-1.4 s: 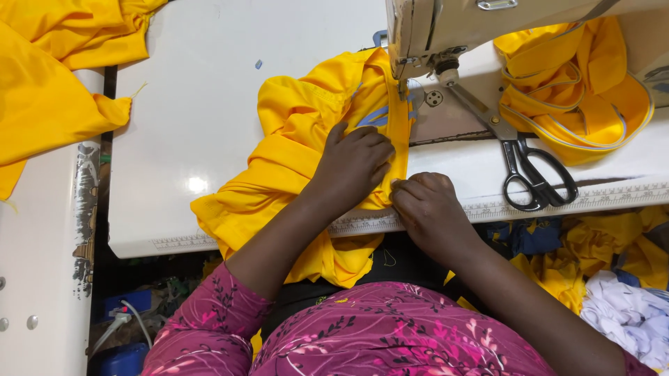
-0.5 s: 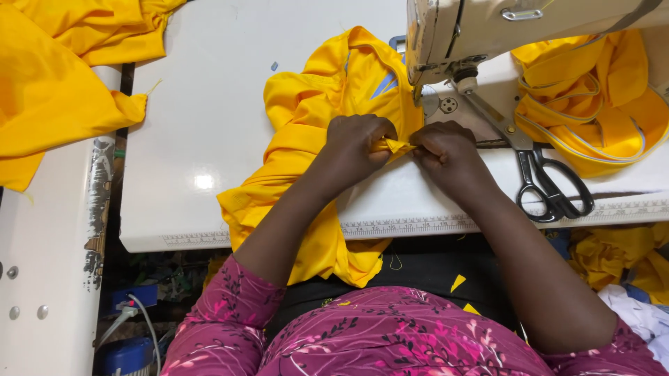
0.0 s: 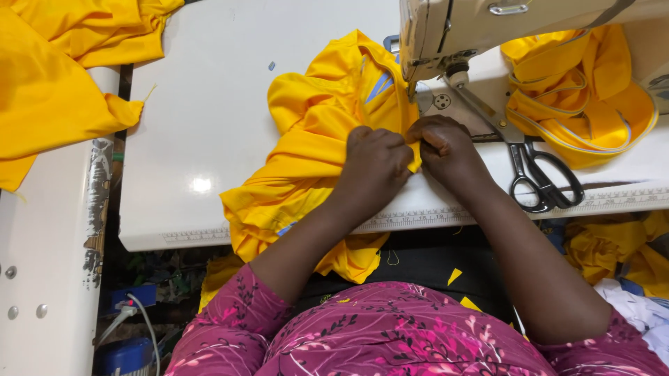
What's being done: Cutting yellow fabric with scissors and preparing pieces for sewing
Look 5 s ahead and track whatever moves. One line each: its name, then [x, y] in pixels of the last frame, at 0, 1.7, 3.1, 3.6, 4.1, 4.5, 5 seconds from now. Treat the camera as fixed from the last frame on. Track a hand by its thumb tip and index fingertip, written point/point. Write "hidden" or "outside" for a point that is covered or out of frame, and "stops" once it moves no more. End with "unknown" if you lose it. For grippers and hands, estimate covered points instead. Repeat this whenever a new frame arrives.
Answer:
yellow shirt with blue-trimmed collar: [319, 146] [320, 139] [318, 133] [277, 142] [270, 168] [270, 173] [270, 166]
black-handled scissors: [518, 147] [518, 147] [518, 147] [518, 147] [518, 147] [520, 196] [397, 225]
left hand: [407, 170]/[408, 162] [397, 139]/[404, 131] [395, 120]/[401, 112] [340, 122]/[343, 117] [326, 169]/[322, 158] [325, 175]/[321, 169] [315, 175]/[311, 161]
right hand: [415, 143]/[407, 141] [427, 132]/[423, 142] unknown

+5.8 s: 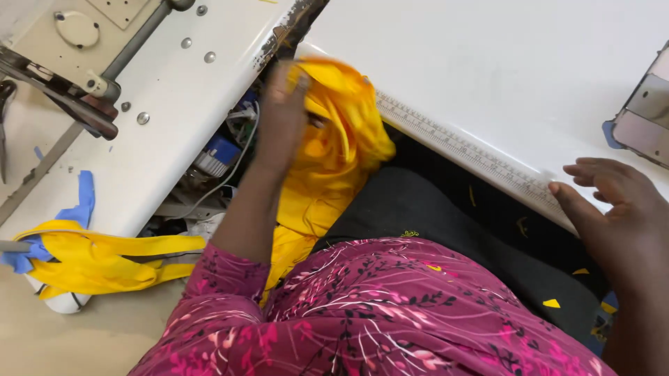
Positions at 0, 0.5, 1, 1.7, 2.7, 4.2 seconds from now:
yellow shirt with blue-trimmed collar: [334, 131] [324, 188] stops
stack of yellow garments: outside outside outside outside [455, 22] outside
left hand: [297, 71]/[304, 63] [243, 69]/[229, 42] outside outside [437, 142]/[436, 126] [452, 8]/outside
right hand: [563, 186]/[573, 171] [584, 161]/[583, 159] [545, 130]/[552, 131] [538, 129]/[546, 130] [590, 109]/[602, 94] [506, 100]/[512, 88]

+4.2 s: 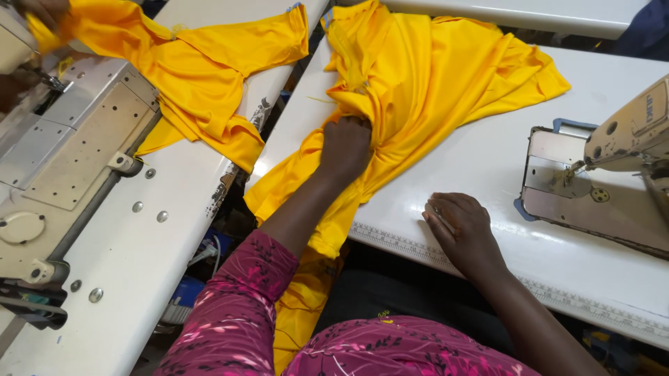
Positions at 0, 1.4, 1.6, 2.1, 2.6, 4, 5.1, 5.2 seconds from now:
black-handled scissors: hidden outside outside outside outside [540, 364] [549, 346] [550, 334]
stack of yellow garments: [402, 94] [406, 184] stops
yellow garment piece with blue edging: [361, 104] [550, 148] outside [540, 344] [523, 339] [517, 345] [488, 327] [488, 327]
loose yellow thread: hidden hidden hidden hidden hidden [556, 269] [454, 238] [456, 240]
left hand: [364, 141]/[359, 129] outside/[620, 314] outside [528, 258]/[530, 245] [505, 243]/[505, 255] [491, 306]/[529, 278] [464, 208]/[446, 221] [468, 212]/[450, 226]
right hand: [428, 215]/[429, 202] [500, 264]/[512, 237] [527, 333]/[525, 309] outside outside outside outside outside

